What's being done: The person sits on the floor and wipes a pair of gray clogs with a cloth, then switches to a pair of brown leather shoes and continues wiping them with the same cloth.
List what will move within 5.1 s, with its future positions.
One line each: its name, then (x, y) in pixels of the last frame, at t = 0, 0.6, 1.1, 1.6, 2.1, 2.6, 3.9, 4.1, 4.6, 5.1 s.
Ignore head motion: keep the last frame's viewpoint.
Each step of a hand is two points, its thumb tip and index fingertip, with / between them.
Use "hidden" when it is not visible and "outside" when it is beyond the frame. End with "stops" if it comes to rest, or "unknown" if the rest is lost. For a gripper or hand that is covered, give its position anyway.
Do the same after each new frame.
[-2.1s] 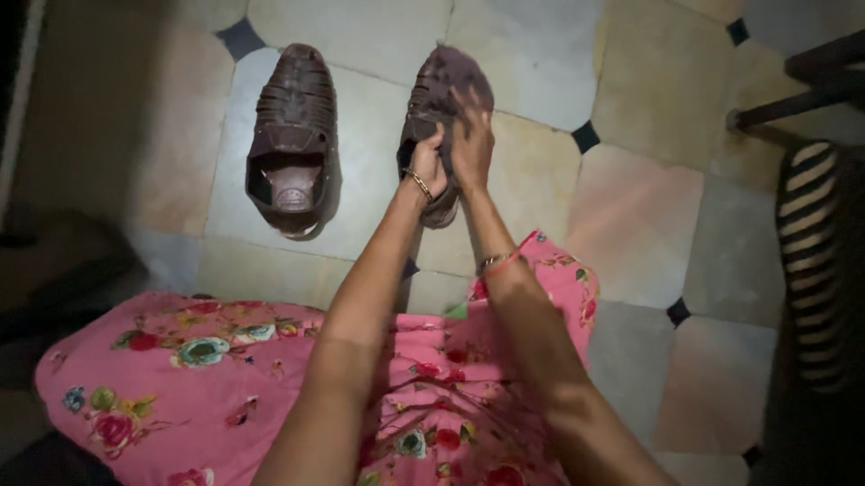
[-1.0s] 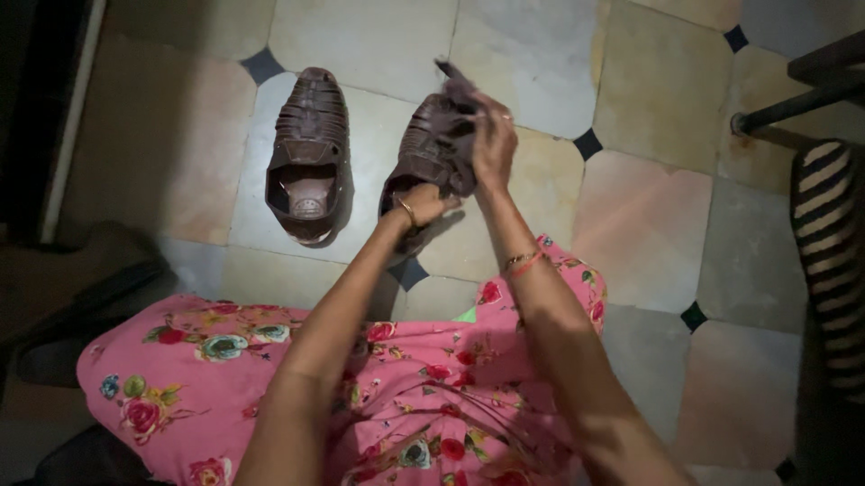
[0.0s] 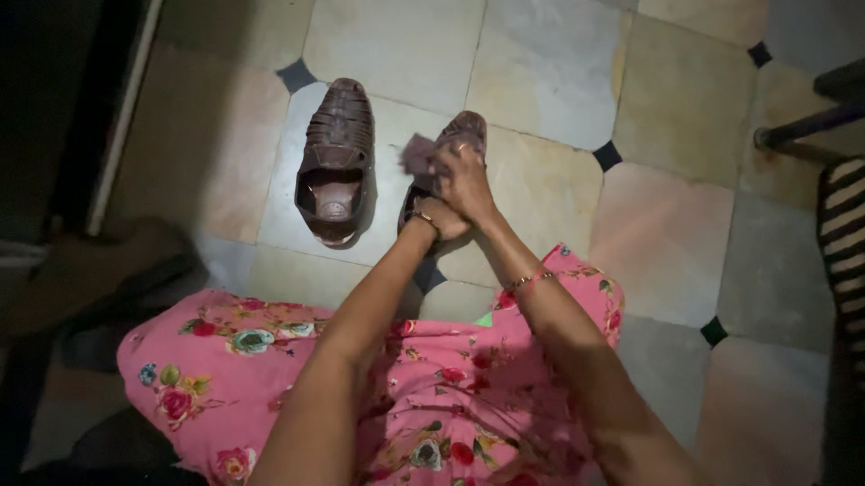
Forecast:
dark purple-brown cloth: (432, 155) (432, 108) (446, 165) (455, 115) (469, 136) (473, 142) (478, 208) (466, 216) (535, 144) (452, 157)
left hand: (473, 221)/(465, 203) (476, 221)/(456, 212) (474, 217)/(461, 211) (490, 219)/(460, 223) (487, 219)/(471, 202) (488, 218)/(472, 197) (469, 215)/(459, 219) (443, 190)/(451, 188) (451, 210)/(440, 215) (466, 209)/(454, 186)
right hand: (441, 174)/(436, 155) (447, 124)/(440, 103) (462, 200)/(450, 180) (465, 136)/(471, 102) (474, 156)/(482, 140) (478, 157)/(491, 143) (483, 207)/(480, 190) (479, 210)/(475, 193) (548, 141)/(559, 120) (467, 185)/(450, 160)

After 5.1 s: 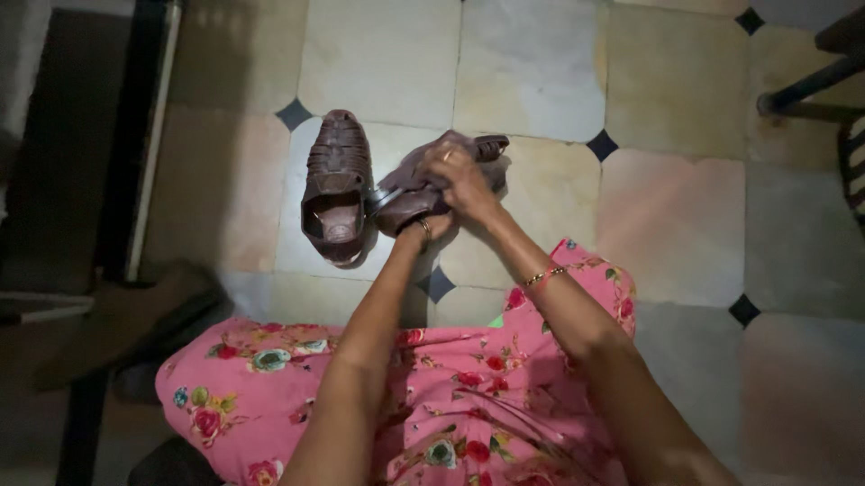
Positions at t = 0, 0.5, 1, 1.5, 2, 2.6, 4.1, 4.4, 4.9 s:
brown leather shoe: (426, 200) (451, 170) (418, 199) (444, 174) (418, 197) (446, 167) (428, 183) (441, 181) (439, 180)
dark purple-brown cloth: (430, 165) (395, 200) (445, 161) (415, 197) (438, 155) (399, 200) (460, 122) (455, 141) (431, 148)
left hand: (462, 212)/(450, 194) (459, 207)/(443, 189) (460, 197)/(440, 188) (459, 210)/(441, 190) (462, 196)/(443, 185) (452, 207)/(445, 200) (463, 180)/(462, 197) (433, 168)/(458, 159) (414, 168)/(440, 152)
right hand: (449, 188)/(428, 167) (411, 221)/(389, 214) (480, 168)/(456, 153) (397, 230)/(378, 223) (473, 166)/(448, 151) (419, 227)/(399, 219) (480, 118)/(459, 103) (448, 160)/(449, 151) (446, 177)/(433, 158)

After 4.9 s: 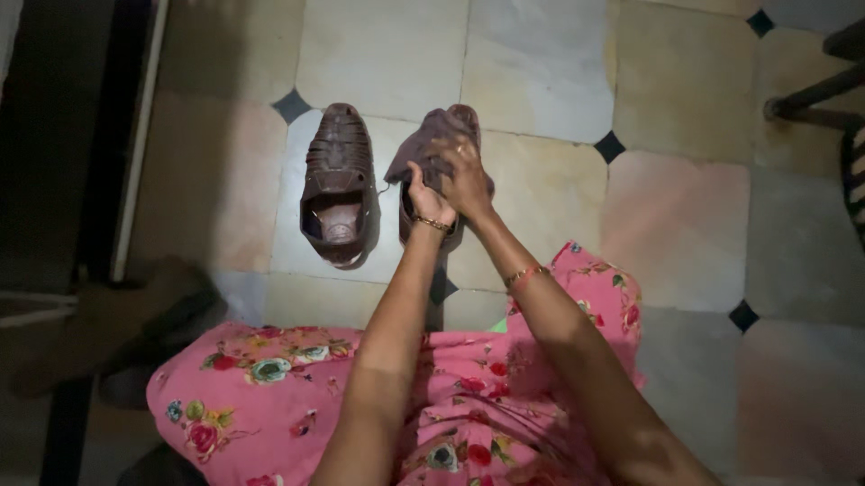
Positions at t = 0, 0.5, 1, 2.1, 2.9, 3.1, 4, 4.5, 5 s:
dark purple-brown cloth: (430, 143) (442, 93) (429, 149) (428, 152) (435, 103) (443, 113) (450, 97) (452, 127) (446, 103)
right hand: (444, 175)/(431, 154) (449, 111)/(455, 98) (433, 192)/(433, 156) (434, 193)/(432, 155) (433, 124)/(444, 92) (428, 155)/(432, 121) (445, 133)/(454, 94) (447, 169)/(451, 133) (447, 129)/(452, 95)

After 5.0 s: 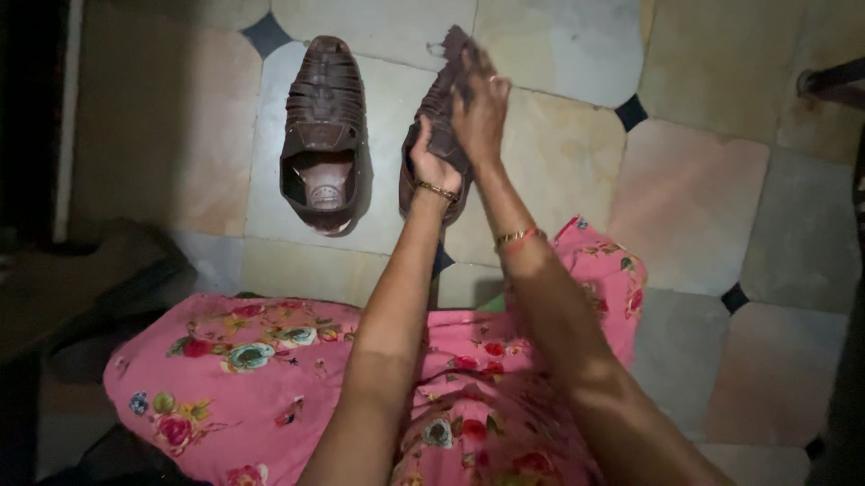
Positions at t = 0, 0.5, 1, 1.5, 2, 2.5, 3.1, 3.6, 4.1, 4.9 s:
brown leather shoe: (438, 131) (450, 130) (442, 131) (444, 130) (445, 135) (440, 140) (441, 144) (457, 135) (451, 165) (459, 166)
dark purple-brown cloth: (459, 59) (459, 137) (470, 56) (483, 121) (457, 52) (486, 99) (534, 93) (478, 130) (456, 102) (473, 116)
left hand: (422, 118)/(449, 103) (418, 117)/(452, 107) (411, 117)/(447, 102) (409, 121)/(448, 108) (415, 120)/(452, 103) (424, 121)/(451, 112) (479, 160)/(462, 151) (455, 129)/(448, 121) (447, 120)/(448, 100) (464, 114)/(459, 101)
right hand: (457, 91)/(468, 52) (460, 164)/(458, 138) (465, 102)/(473, 71) (464, 164)/(474, 138) (460, 70)/(464, 45) (474, 137)/(490, 108) (519, 117)/(553, 82) (473, 156)/(485, 117) (459, 156)/(467, 115) (462, 179)/(471, 137)

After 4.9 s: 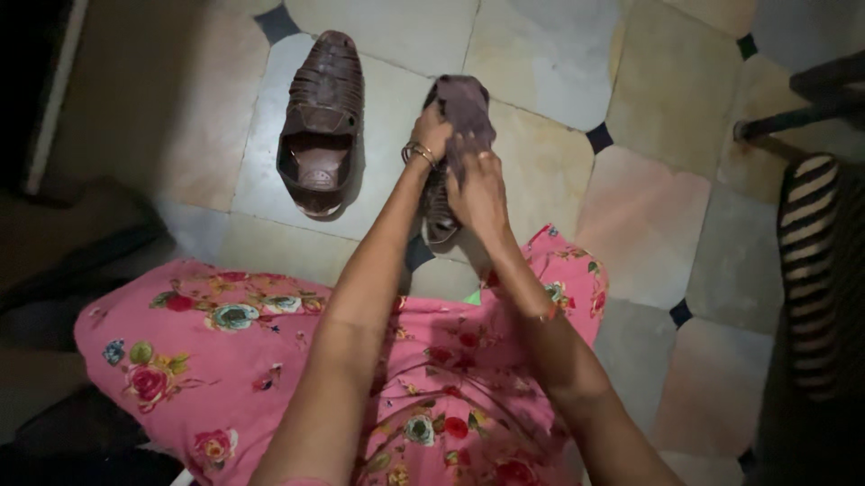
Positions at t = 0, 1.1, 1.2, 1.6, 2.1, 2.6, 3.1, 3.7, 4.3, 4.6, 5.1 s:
brown leather shoe: (443, 167) (417, 152) (418, 149) (432, 153) (433, 140) (432, 148) (428, 147) (427, 144) (425, 148) (424, 157) (422, 150)
dark purple-brown cloth: (465, 115) (427, 93) (436, 121) (465, 129) (452, 99) (480, 160) (453, 62) (448, 119) (477, 132) (432, 71) (421, 66)
left hand: (452, 119)/(447, 108) (406, 94)/(400, 90) (411, 105)/(404, 81) (456, 119)/(443, 80) (438, 95)/(425, 79) (435, 99)/(426, 72) (441, 94)/(436, 76) (425, 106)/(424, 79) (431, 85)/(426, 80) (433, 103)/(426, 92) (416, 91)/(418, 87)
right hand: (450, 172)/(462, 134) (430, 140)/(433, 122) (437, 163)/(442, 135) (461, 157)/(467, 142) (460, 135)/(459, 128) (499, 149)/(499, 137) (455, 100)/(457, 79) (452, 153)/(452, 144) (498, 134)/(502, 121) (436, 110)/(443, 71) (438, 97)/(439, 57)

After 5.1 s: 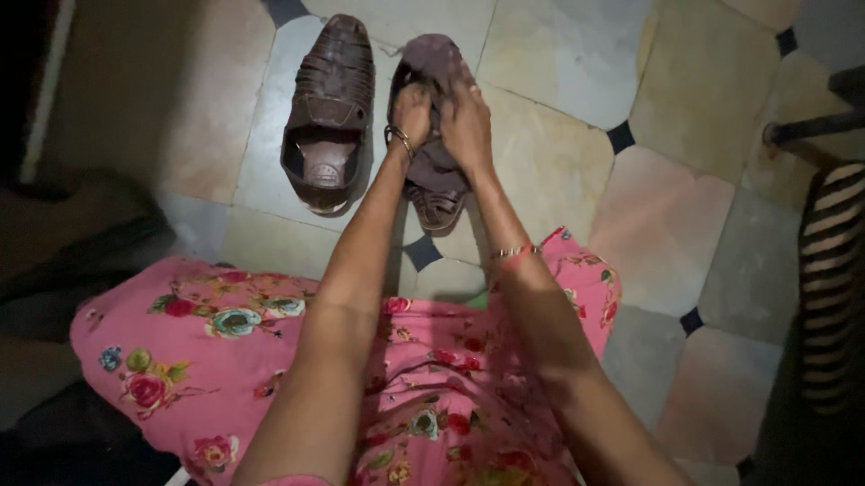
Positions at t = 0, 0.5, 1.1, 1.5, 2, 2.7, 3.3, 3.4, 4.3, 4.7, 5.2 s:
dark purple-brown cloth: (434, 65) (451, 159) (429, 66) (446, 102) (444, 175) (434, 49) (442, 107) (448, 123) (452, 101) (447, 43) (450, 119)
left hand: (428, 87)/(430, 82) (436, 79)/(435, 79) (435, 95)/(433, 95) (430, 101)/(425, 96) (444, 85)/(441, 72) (435, 85)/(435, 85) (441, 102)/(420, 98) (441, 88)/(438, 80) (446, 102)/(449, 91) (445, 84)/(442, 78) (448, 92)/(445, 76)
right hand: (450, 99)/(454, 56) (458, 192)/(458, 153) (454, 72)/(450, 28) (458, 133)/(458, 115) (460, 200)/(458, 190) (457, 76)/(447, 25) (445, 147)/(452, 122) (446, 165)/(451, 147) (459, 137)/(471, 104) (467, 61)/(470, 28) (460, 162)/(457, 143)

